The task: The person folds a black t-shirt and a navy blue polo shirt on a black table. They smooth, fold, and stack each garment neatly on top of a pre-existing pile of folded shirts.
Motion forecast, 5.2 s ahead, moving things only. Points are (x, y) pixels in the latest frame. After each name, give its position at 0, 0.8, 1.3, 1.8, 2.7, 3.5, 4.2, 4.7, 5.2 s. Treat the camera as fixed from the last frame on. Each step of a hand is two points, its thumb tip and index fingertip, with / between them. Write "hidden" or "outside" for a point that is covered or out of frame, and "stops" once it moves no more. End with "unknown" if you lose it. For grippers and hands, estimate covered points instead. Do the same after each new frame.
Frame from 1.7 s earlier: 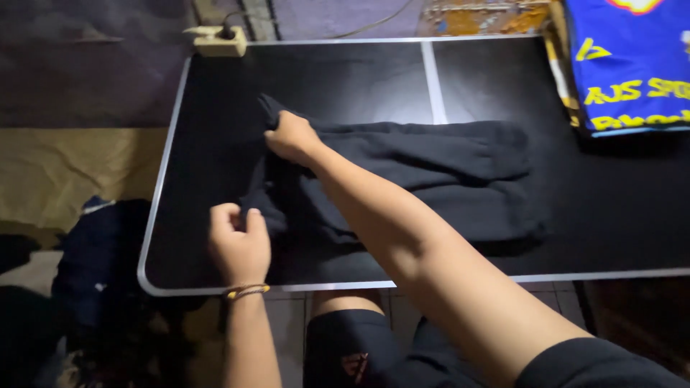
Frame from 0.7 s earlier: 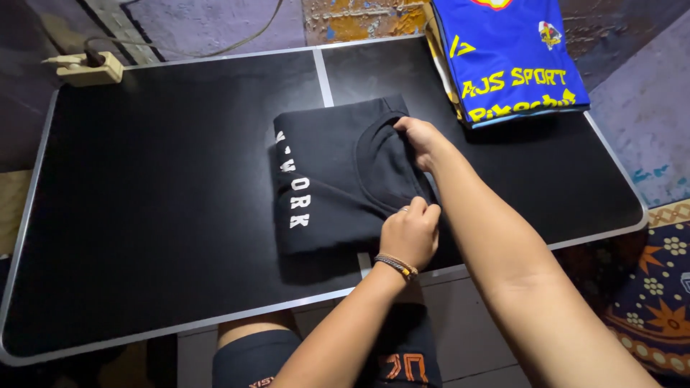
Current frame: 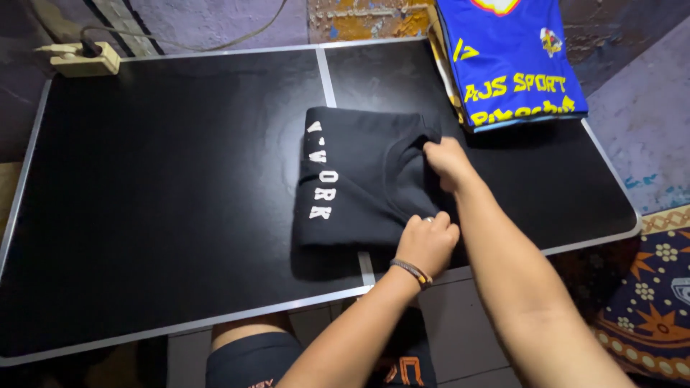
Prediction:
black NEW YORK t-shirt: (372, 178) (360, 174) (340, 186) (324, 189) (317, 182) (311, 180) (319, 183) (316, 171) (308, 167)
left hand: (446, 235)/(447, 239) (357, 199)/(348, 170) (282, 211)/(258, 199) (264, 221)/(260, 232) (241, 218)/(242, 231) (283, 181)/(272, 155) (253, 127)/(250, 128) (243, 106)/(240, 112) (250, 181)/(225, 176)
right hand: (422, 147)/(423, 146) (359, 189)/(367, 160) (355, 182)/(375, 162) (356, 214)/(367, 184) (398, 203)/(398, 213) (338, 184)/(342, 152) (370, 106)/(374, 111) (374, 97)/(382, 103) (365, 148)/(387, 138)

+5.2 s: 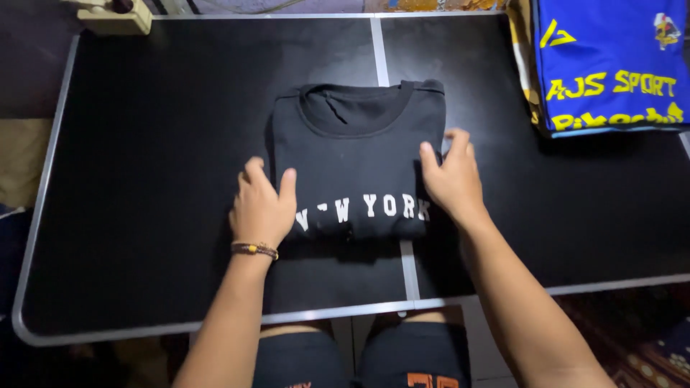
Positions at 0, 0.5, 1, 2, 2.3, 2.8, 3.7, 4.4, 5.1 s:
black NEW YORK t-shirt: (356, 162) (360, 172) (358, 180) (358, 170) (359, 170) (358, 169) (358, 170) (360, 178) (359, 164)
left hand: (291, 173)/(262, 164) (281, 204)/(283, 208) (276, 210)/(272, 215) (357, 182)/(336, 149) (353, 127)/(330, 101) (351, 121)/(335, 100) (354, 125)/(335, 95) (358, 206)/(342, 171) (298, 169)/(278, 164)
right hand: (423, 147)/(449, 136) (437, 202)/(442, 189) (440, 202)/(443, 189) (369, 171)/(386, 145) (383, 124)/(398, 99) (378, 117)/(393, 95) (377, 120)/(395, 95) (376, 209)/(389, 172) (427, 170)/(450, 164)

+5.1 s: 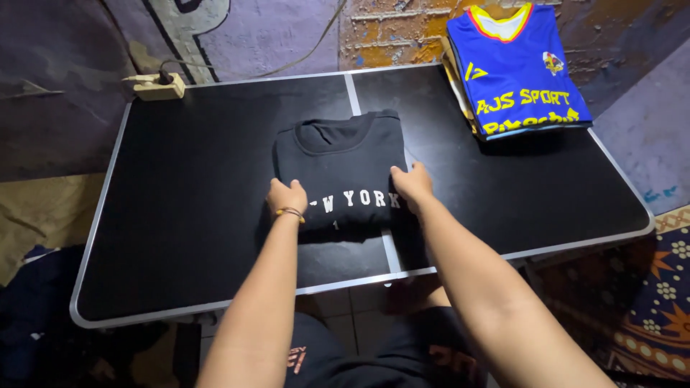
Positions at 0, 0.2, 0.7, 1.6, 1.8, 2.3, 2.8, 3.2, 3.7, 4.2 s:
black NEW YORK t-shirt: (343, 172) (345, 184) (343, 174) (452, 102) (479, 87) (503, 77) (501, 84) (508, 73) (504, 78) (504, 78)
left hand: (294, 181)/(278, 180) (304, 189)/(287, 193) (299, 156)/(305, 162) (425, 81)/(416, 71) (462, 60)/(449, 47) (495, 53)/(476, 45) (493, 63)/(472, 66) (532, 72)/(520, 56) (532, 69)/(517, 53) (521, 39)/(498, 27)
right hand: (393, 167)/(413, 164) (385, 163)/(397, 177) (384, 144)/(385, 161) (513, 68)/(520, 47) (545, 52)/(551, 31) (576, 35)/(578, 27) (579, 43)/(591, 30) (536, 43)/(543, 33) (545, 46)/(552, 39) (540, 33)/(548, 25)

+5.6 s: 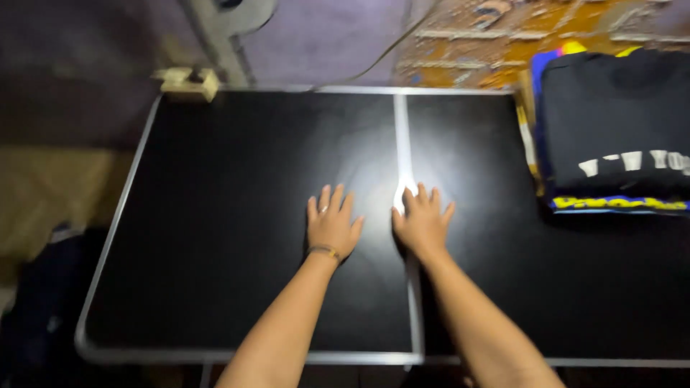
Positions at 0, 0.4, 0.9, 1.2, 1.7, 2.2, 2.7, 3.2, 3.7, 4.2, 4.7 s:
navy blue polo shirt: (52, 286) (52, 286) (52, 286) (52, 286) (52, 286) (52, 286) (54, 270) (38, 276) outside (161, 220) (297, 243)
left hand: (361, 219)/(351, 195) (330, 248)/(322, 225) (327, 250)/(319, 228) (329, 251)/(321, 227) (209, 261)/(194, 238) (87, 281)/(69, 277) (96, 298)/(64, 276) (20, 263)/(6, 243) outside (179, 190)/(187, 187) (323, 264)/(308, 234)
right hand: (394, 210)/(405, 191) (395, 222)/(404, 202) (395, 221)/(405, 203) (394, 223)/(404, 206) (234, 228)/(230, 210) (66, 265)/(66, 242) (56, 274)/(66, 257) (57, 274)/(39, 231) (7, 213)/outside (171, 166)/(149, 162) (394, 230)/(389, 215)

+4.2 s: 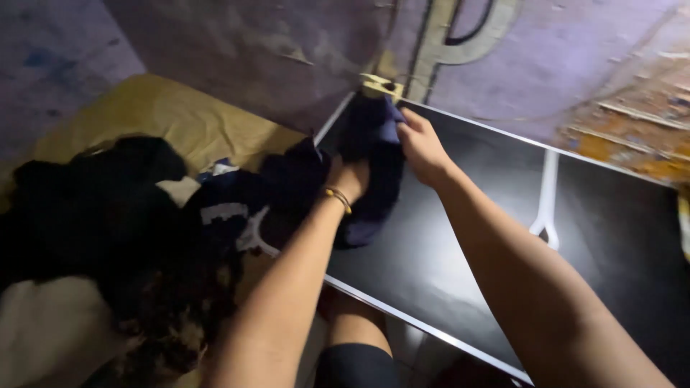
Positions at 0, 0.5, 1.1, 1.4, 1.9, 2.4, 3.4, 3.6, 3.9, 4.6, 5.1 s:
navy blue polo shirt: (356, 172) (442, 239) (490, 274) (471, 266) (495, 302) (514, 257) (511, 258) (504, 257) (493, 263) (495, 280) (482, 251)
left hand: (366, 159)/(368, 161) (463, 266)/(451, 237) (481, 289)/(464, 259) (420, 280)/(433, 268) (470, 251)/(454, 249) (486, 244)/(499, 217) (461, 287)/(456, 249) (436, 278)/(450, 260) (398, 261)/(425, 248) (460, 249)/(466, 208) (442, 146)/(441, 141)
right hand: (395, 133)/(383, 124) (534, 267)/(530, 252) (605, 294)/(615, 280) (579, 337)/(567, 312) (603, 338)/(585, 325) (622, 305)/(643, 289) (565, 305)/(571, 290) (554, 328)/(557, 306) (635, 326)/(627, 311) (600, 308)/(616, 290) (629, 278)/(625, 273)

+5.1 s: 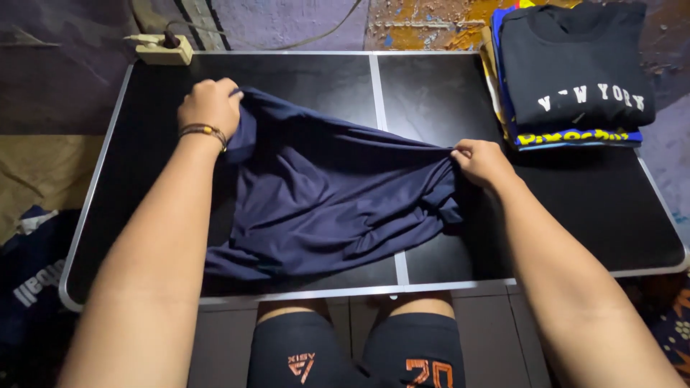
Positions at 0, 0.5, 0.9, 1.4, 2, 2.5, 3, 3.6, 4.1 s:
navy blue polo shirt: (329, 189) (329, 184) (325, 181) (336, 179) (335, 188) (334, 158) (331, 166) (333, 166) (337, 183)
left hand: (239, 96)/(237, 90) (285, 161)/(275, 130) (288, 173)/(276, 151) (268, 165)/(263, 150) (258, 102)/(271, 91) (223, 32)/(203, 43) (283, 206)/(262, 170) (240, 239)/(246, 223) (249, 247)/(209, 231)
right hand: (454, 153)/(452, 149) (432, 167)/(448, 157) (421, 160)/(433, 167) (476, 94)/(474, 96) (445, 140)/(448, 134) (481, 79)/(484, 61) (437, 183)/(445, 157) (466, 192)/(467, 192) (455, 200)/(467, 192)

